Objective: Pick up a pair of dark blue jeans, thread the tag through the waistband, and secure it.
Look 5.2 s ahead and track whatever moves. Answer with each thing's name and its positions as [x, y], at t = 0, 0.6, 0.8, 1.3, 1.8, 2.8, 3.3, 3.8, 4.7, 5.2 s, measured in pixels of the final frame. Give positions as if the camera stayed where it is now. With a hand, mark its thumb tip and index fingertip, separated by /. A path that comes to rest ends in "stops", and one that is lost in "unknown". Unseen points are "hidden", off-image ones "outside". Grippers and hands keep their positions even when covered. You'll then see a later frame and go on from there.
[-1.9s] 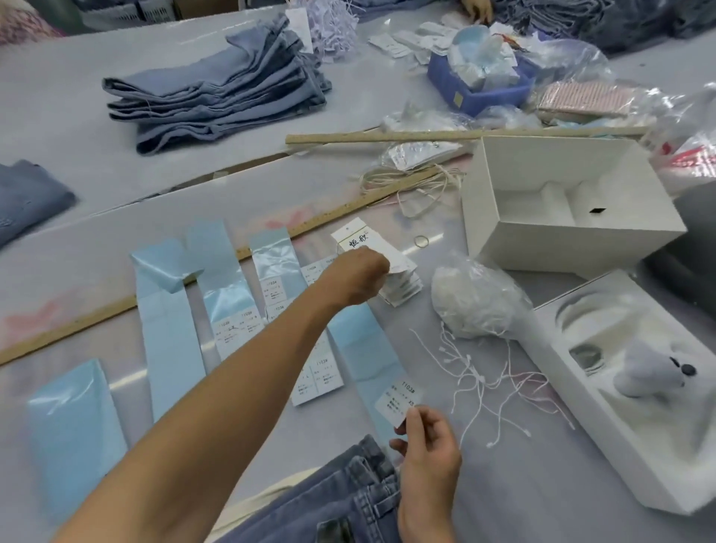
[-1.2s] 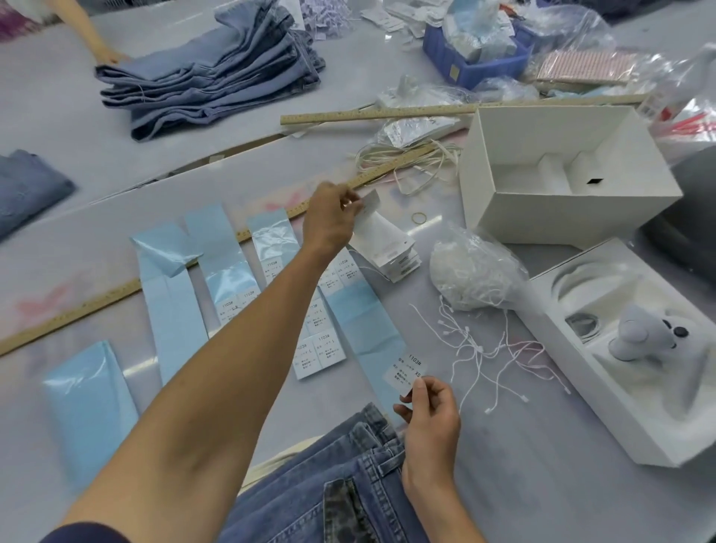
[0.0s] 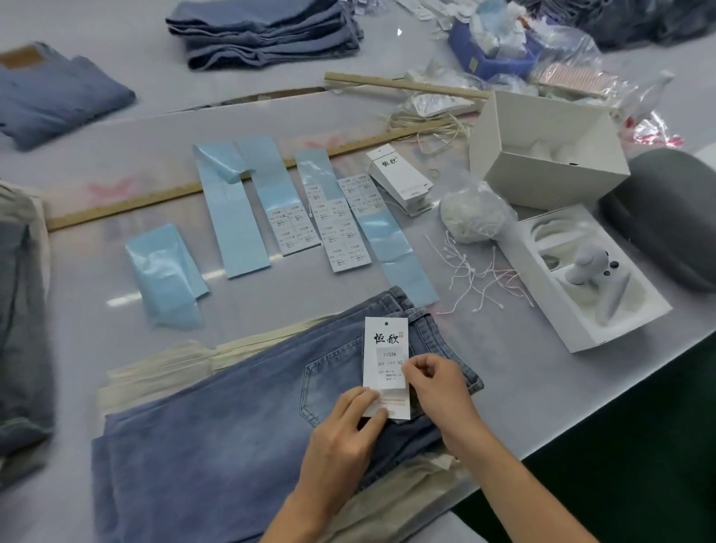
white hang tag: [386, 367] [384, 366] [384, 366] [374, 361] [345, 366] [364, 369] [348, 376] [348, 375] [339, 360] [430, 253]
small white size sticker: [389, 367] [385, 368] [385, 369] [378, 358] [345, 358] [365, 365] hidden hidden hidden hidden
white tag string: hidden hidden hidden hidden [442, 314] [376, 310] [354, 337] [361, 335] [355, 347] [370, 292]
left hand: [375, 415]/[376, 413] [385, 412]/[376, 418] [383, 393]/[379, 398] [371, 338]/[367, 338] [337, 353]/[326, 328] [332, 325]/[335, 325] [328, 327]/[330, 324] [337, 334]/[339, 316] [335, 340]/[331, 340] [341, 305]/[339, 302]
right hand: [407, 365]/[402, 370] [401, 364]/[420, 358] [388, 357]/[403, 360] [379, 365]/[380, 360] [447, 320]/[445, 315] [400, 286]/[397, 289] [337, 332]/[338, 329] [342, 330]/[345, 329] [337, 344]/[335, 343] [363, 326]/[364, 295]

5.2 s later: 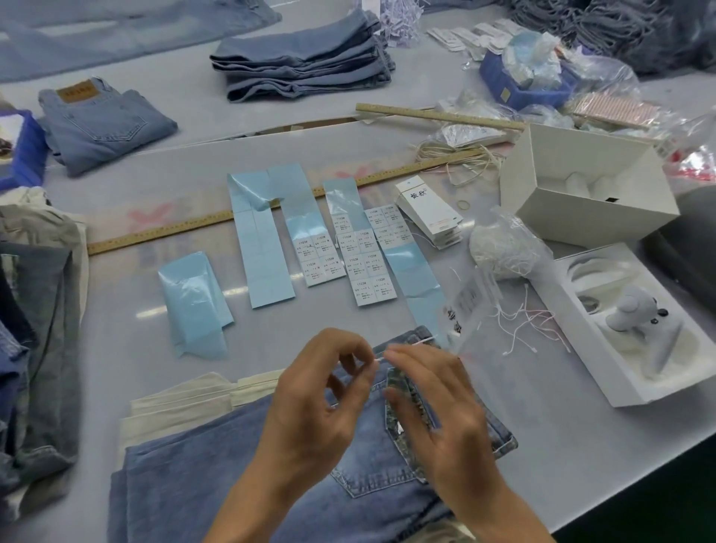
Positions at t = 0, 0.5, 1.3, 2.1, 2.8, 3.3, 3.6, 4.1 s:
white hang tag: [467, 310] [534, 383] [483, 345] [492, 352] [492, 352] [492, 352] [499, 353] [542, 382]
white tag string: [401, 349] [464, 371] [457, 361] [442, 362] [445, 365] [435, 368] [428, 355] [416, 356]
left hand: [370, 364]/[368, 362] [434, 384]/[434, 383] [455, 376]/[455, 375] [439, 355]/[438, 349] [442, 359]/[440, 361] [427, 364]/[438, 359] [418, 343]/[421, 345] [375, 325]/[379, 325]
right hand: [392, 385]/[394, 350] [444, 390]/[467, 376] [456, 382]/[456, 369] [443, 365]/[441, 369] [444, 375]/[445, 373] [441, 369]/[440, 363] [436, 378]/[438, 368] [449, 381]/[444, 370]

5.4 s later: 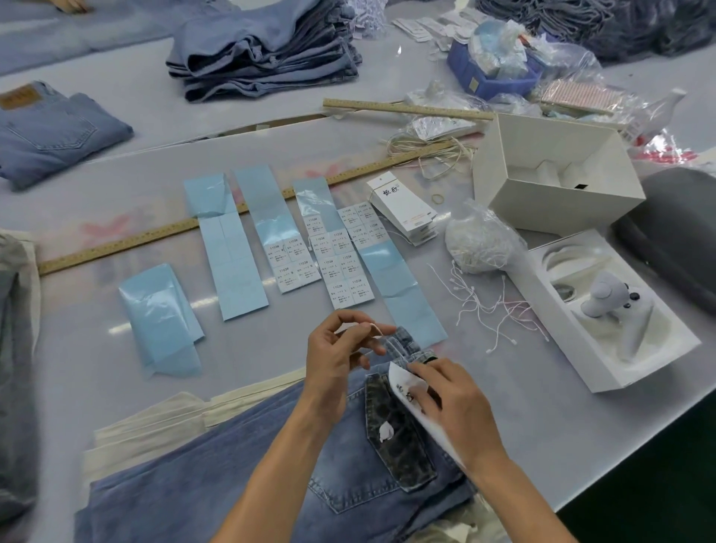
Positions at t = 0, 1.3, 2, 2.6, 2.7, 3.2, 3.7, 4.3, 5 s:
white hang tag: [423, 412] [391, 416] [392, 429] [389, 422] [384, 410] [366, 405] [389, 421] [379, 418] hidden
white tag string: [377, 331] [422, 364] [420, 369] [419, 371] [419, 370] [419, 371] [417, 373] [400, 379] hidden
left hand: [368, 326]/[371, 328] [408, 357]/[412, 357] [419, 371]/[419, 356] [419, 370]/[413, 358] [418, 369]/[411, 356] [419, 370]/[412, 357] [421, 375]/[408, 361] [385, 471]/[382, 418] outside
right hand: [415, 392]/[413, 370] [434, 368]/[434, 364] [432, 373]/[428, 363] [428, 376]/[423, 367] [426, 376]/[421, 366] [424, 375]/[421, 364] [423, 379]/[418, 370] [413, 411]/[402, 394] outside

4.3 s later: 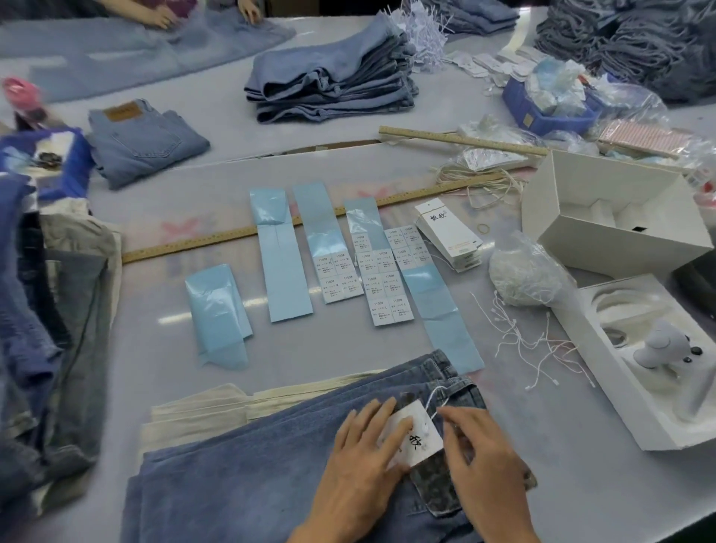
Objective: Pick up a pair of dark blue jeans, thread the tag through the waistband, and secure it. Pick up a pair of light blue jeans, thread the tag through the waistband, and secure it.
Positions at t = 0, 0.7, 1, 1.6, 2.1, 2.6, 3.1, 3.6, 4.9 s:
light blue jeans with camouflage pocket flap: hidden outside outside outside outside [297, 475] [334, 509] [317, 515] [317, 491]
left hand: [412, 492]/[414, 437] [2, 467]/outside outside outside unknown
right hand: [447, 434]/[439, 415] outside outside outside [29, 232]/outside [505, 382]/[490, 370] [511, 462]/[512, 427] [465, 436]/[477, 377] [465, 475]/[486, 431]

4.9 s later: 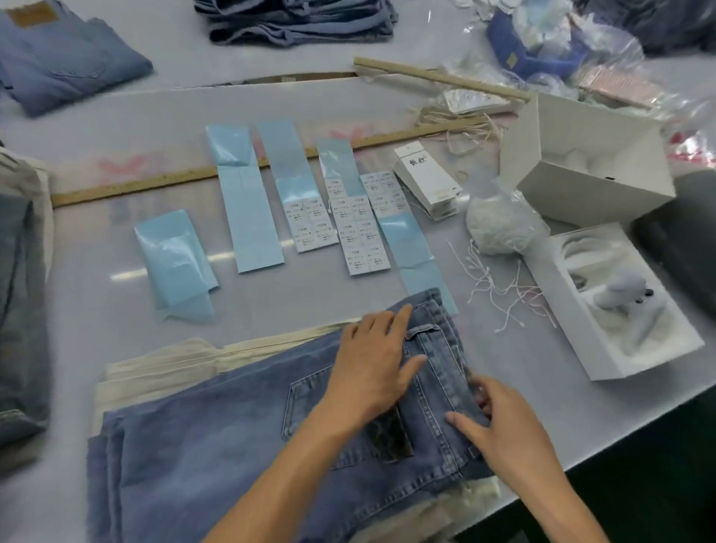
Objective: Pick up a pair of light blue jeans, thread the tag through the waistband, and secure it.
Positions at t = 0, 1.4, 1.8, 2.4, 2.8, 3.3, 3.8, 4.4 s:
light blue jeans with camouflage pocket flap: [296, 437] [301, 452] [296, 450] [297, 437] [299, 433] [292, 441] [292, 418] [292, 418]
left hand: [421, 352]/[404, 305] [405, 402]/[419, 399] [425, 424]/[415, 385] [410, 460]/[408, 406] [405, 465]/[405, 415] [442, 391]/[430, 355] [362, 415]/[359, 374] [193, 312]/[188, 299]
right hand: [441, 413]/[462, 372] [429, 441]/[443, 440] [433, 459]/[437, 447] [433, 479]/[441, 480] [432, 483]/[431, 481] [450, 415]/[475, 367] [412, 397]/[414, 346] [293, 288]/[288, 274]

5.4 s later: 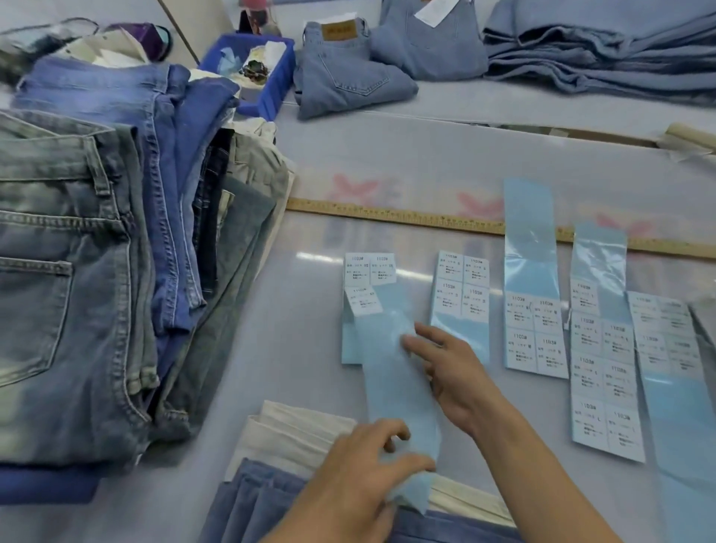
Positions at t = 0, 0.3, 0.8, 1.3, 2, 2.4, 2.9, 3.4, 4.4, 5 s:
blue sticker backing strip: [386, 358] [387, 372] [393, 393] [392, 393] [388, 391] [373, 325] stops
small white size sticker: [364, 300] [364, 300] [358, 339] [358, 341] [394, 335] [421, 331] [628, 438] outside outside outside
left hand: [397, 495]/[435, 465] [360, 369]/[348, 325] [374, 360]/[366, 340] [371, 362]/[364, 355] [263, 293]/[269, 295] [408, 357]/[398, 355] [582, 486]/[607, 475] outside outside outside
right hand: [402, 333]/[396, 328] [393, 381]/[390, 364] [386, 348]/[377, 346] [383, 351]/[374, 354] [392, 348]/[388, 358] [469, 353]/[456, 365] [640, 473]/[659, 487] outside outside outside

